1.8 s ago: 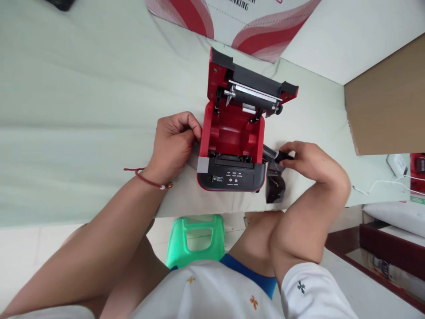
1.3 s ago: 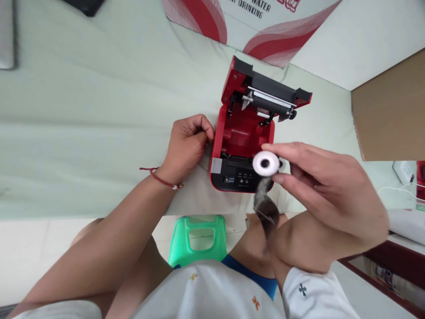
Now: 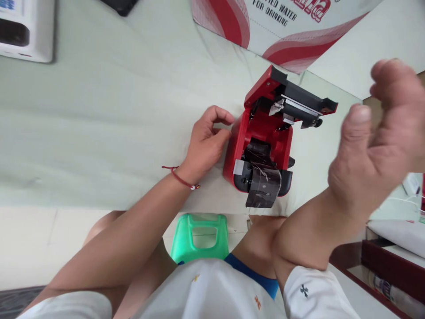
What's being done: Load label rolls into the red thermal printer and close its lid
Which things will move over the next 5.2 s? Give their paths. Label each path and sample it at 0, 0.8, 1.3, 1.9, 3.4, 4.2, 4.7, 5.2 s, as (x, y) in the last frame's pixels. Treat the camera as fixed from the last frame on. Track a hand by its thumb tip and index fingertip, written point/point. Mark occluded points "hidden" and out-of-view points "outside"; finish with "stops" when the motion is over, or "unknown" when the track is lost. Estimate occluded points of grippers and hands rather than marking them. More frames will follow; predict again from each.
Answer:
red and black thermal printer with hinged lid: (263, 147) (265, 146) (264, 146) (265, 146) (256, 141) (263, 143) stops
black label roll with white core: (260, 149) (260, 149) (260, 149) (260, 149) (264, 147) (287, 157) (303, 165) (303, 165)
black label roll with white core: (291, 162) (291, 162) (291, 162) (291, 162) hidden (294, 164) (308, 205) (268, 146)
left hand: (229, 134)/(231, 126) (258, 142)/(251, 96) (257, 163)/(259, 115) (241, 177)/(258, 106) (242, 171)/(253, 107) (243, 172)/(258, 109) stops
right hand: (365, 108)/(373, 51) (298, 171)/(276, 163) (298, 165)/(276, 160) (292, 195)/(262, 191) (265, 150)/(256, 141) (294, 160)/(290, 148) (317, 208)/(298, 196) (275, 151)/(262, 139)

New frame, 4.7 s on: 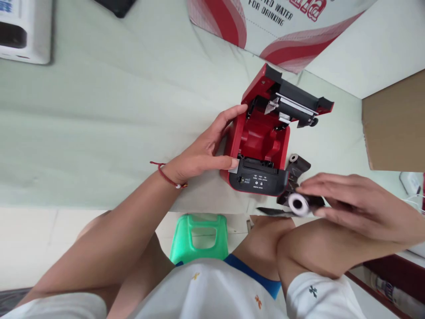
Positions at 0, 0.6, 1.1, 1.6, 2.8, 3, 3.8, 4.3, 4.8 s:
black label roll with white core: (305, 204) (264, 145) (254, 149) (257, 175) (257, 175) (257, 175) (260, 145) (258, 147) (296, 144)
left hand: (237, 172)/(253, 109) (237, 173)/(252, 106) (237, 173)/(246, 99) (230, 149)/(238, 75) (235, 182)/(256, 92) (236, 182)/(256, 90) (235, 176)/(246, 109) (236, 176)/(249, 113) (236, 174)/(250, 113)
right hand: (314, 207)/(295, 195) (271, 150)/(258, 138) (271, 159)/(249, 160) unknown

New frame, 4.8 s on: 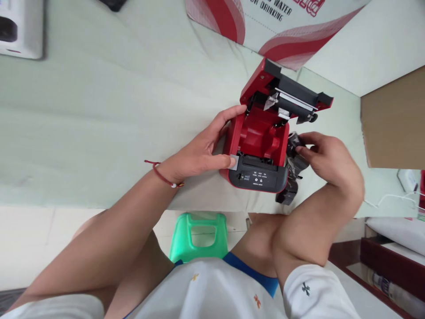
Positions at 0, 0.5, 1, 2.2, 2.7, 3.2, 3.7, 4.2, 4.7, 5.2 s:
black label roll with white core: (300, 163) (297, 160) (291, 169) (267, 179) (267, 179) (267, 179) (267, 179) (267, 179) (267, 179) (257, 146)
black label roll with white core: (296, 142) (289, 154) stops
left hand: (235, 172)/(249, 110) (238, 170)/(252, 111) (239, 170)/(252, 108) (237, 172)/(248, 95) (237, 139)/(251, 81) (246, 155)/(251, 81) (239, 174)/(257, 94) (235, 178)/(237, 87) (237, 173)/(242, 97) (240, 172)/(247, 112)
right hand: (299, 148)/(292, 140) (297, 163)/(293, 157) (297, 179)/(279, 165) (324, 113)/(331, 64) (294, 165)/(275, 154) (289, 162)/(275, 170) (286, 181)/(261, 172) (281, 191)/(252, 190) (269, 168)/(248, 166) (260, 148)/(248, 137)

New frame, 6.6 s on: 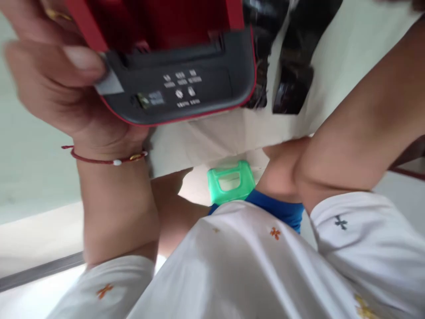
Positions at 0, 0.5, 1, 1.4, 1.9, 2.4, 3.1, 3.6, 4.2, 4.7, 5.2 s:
red and black thermal printer with hinged lid: (169, 40) (169, 40) (169, 40) (169, 40) (169, 40) (169, 40) hidden outside outside outside (182, 28)
black label roll with white core: (264, 27) (264, 27) (252, 123) (156, 33) (179, 45) (159, 6) (171, 63) stops

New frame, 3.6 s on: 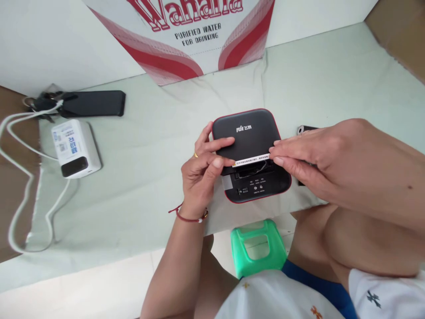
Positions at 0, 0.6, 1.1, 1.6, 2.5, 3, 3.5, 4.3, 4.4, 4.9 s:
black label roll with white core: (307, 130) (307, 130) (307, 130) (307, 130) (307, 130) (307, 130) (307, 130) (336, 176) (355, 202) (248, 146)
black label roll with white core: (252, 170) (252, 170) (252, 170) (252, 170) (248, 147) (249, 151) (299, 123) (288, 142) stops
left hand: (220, 163)/(235, 164) (237, 193)/(233, 149) (237, 189)/(213, 121) (234, 184)/(202, 131) (233, 177)/(215, 129) (231, 176)/(217, 130) stops

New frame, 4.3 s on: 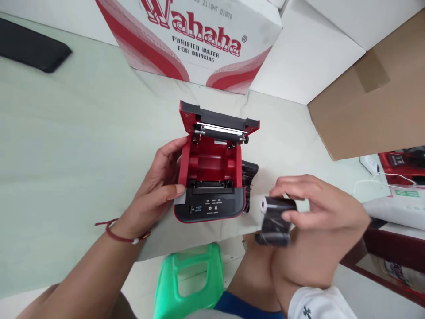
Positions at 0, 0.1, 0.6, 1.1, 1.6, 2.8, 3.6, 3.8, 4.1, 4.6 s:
black label roll with white core: (278, 206) (285, 230) (213, 165) (202, 170) (201, 182) (201, 182) (201, 182) (208, 167) (213, 169) (273, 161)
left hand: (188, 186)/(188, 140) (188, 185)/(188, 139) (189, 187)/(189, 140) (191, 189)/(188, 139) (174, 180)/(171, 128) (187, 200)/(176, 129) (190, 197)/(187, 140) (191, 198)/(189, 142) (190, 199)/(190, 144) (185, 195)/(190, 141)
right hand: (278, 210)/(269, 206) (281, 228)/(270, 222) (223, 172)/(212, 160) (218, 169)/(206, 163) (244, 156)/(232, 140) (232, 220)/(208, 214) (222, 163)/(210, 158) (215, 164)/(205, 158) (217, 169)/(212, 166) (272, 170)/(264, 160)

